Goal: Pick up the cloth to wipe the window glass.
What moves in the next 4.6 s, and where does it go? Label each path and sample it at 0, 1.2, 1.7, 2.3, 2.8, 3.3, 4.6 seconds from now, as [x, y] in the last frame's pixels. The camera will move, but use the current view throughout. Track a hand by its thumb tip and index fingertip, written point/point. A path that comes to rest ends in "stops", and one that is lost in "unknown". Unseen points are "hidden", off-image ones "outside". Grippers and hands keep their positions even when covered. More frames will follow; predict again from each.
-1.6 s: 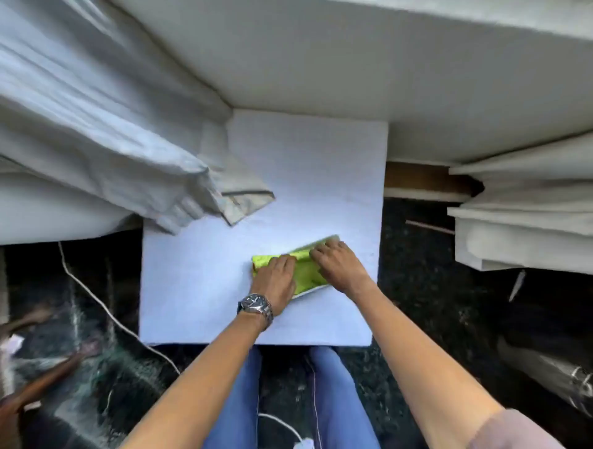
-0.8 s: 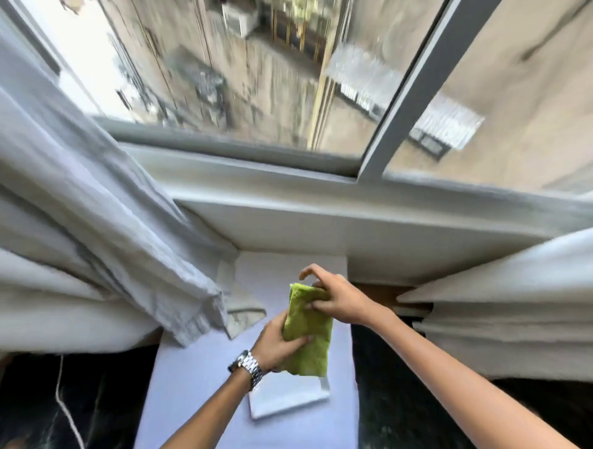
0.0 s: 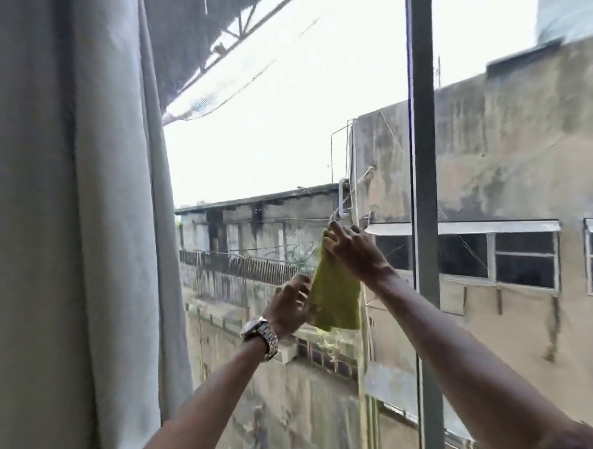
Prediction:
green cloth: [336, 284] [296, 316] [349, 262] [330, 300] [355, 294] [323, 260] [295, 276]
left hand: [317, 306]/[308, 283] [245, 245]/[238, 222] [245, 246]/[238, 222] [245, 247]/[237, 223] [246, 247]/[238, 222] [246, 248]/[237, 223] [240, 246]/[237, 223]
right hand: [338, 246]/[326, 235] [268, 313]/[270, 283] [333, 247]/[344, 221] [302, 308]/[291, 282] [319, 290]/[337, 258] [285, 259]/[304, 226] [253, 290]/[272, 247]

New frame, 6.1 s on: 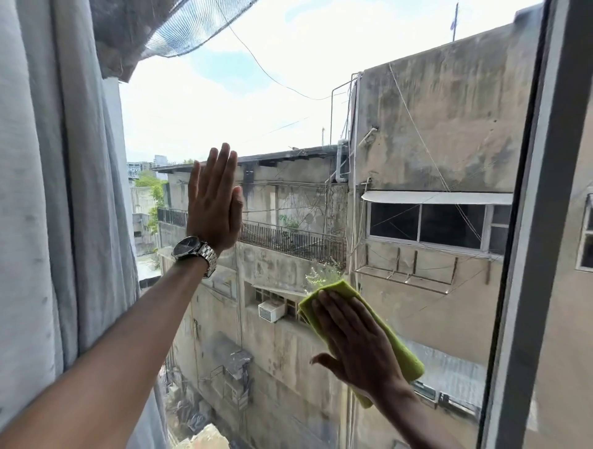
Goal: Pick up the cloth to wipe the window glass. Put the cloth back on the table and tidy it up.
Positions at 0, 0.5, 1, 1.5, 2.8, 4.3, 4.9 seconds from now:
green cloth: [361, 341] [359, 188] [341, 286] [419, 214] [370, 185] [336, 198] outside
left hand: [234, 187]/[228, 153] [234, 189]/[227, 154] [237, 188]/[230, 153] [238, 188]/[229, 152] [235, 190]/[228, 153] [250, 190]/[231, 152] outside
right hand: [310, 354]/[322, 301] [300, 176]/[344, 131] [288, 320]/[292, 253] [358, 225]/[379, 166] [310, 173]/[350, 124] [336, 162]/[323, 129] outside

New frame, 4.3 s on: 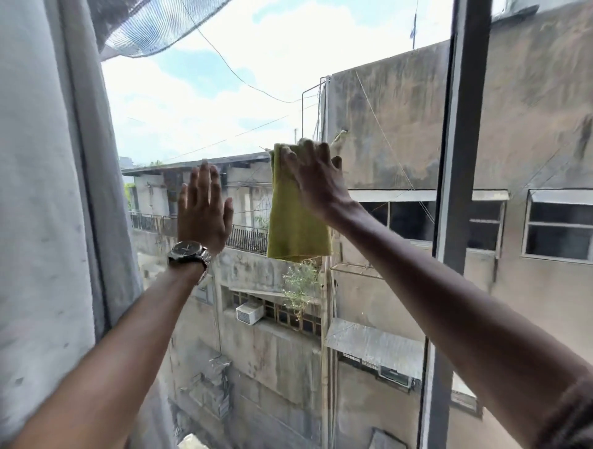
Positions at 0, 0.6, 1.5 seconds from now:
green cloth: [300, 204] outside outside
left hand: [228, 199]/[210, 167] outside outside
right hand: [298, 175]/[287, 148] outside outside

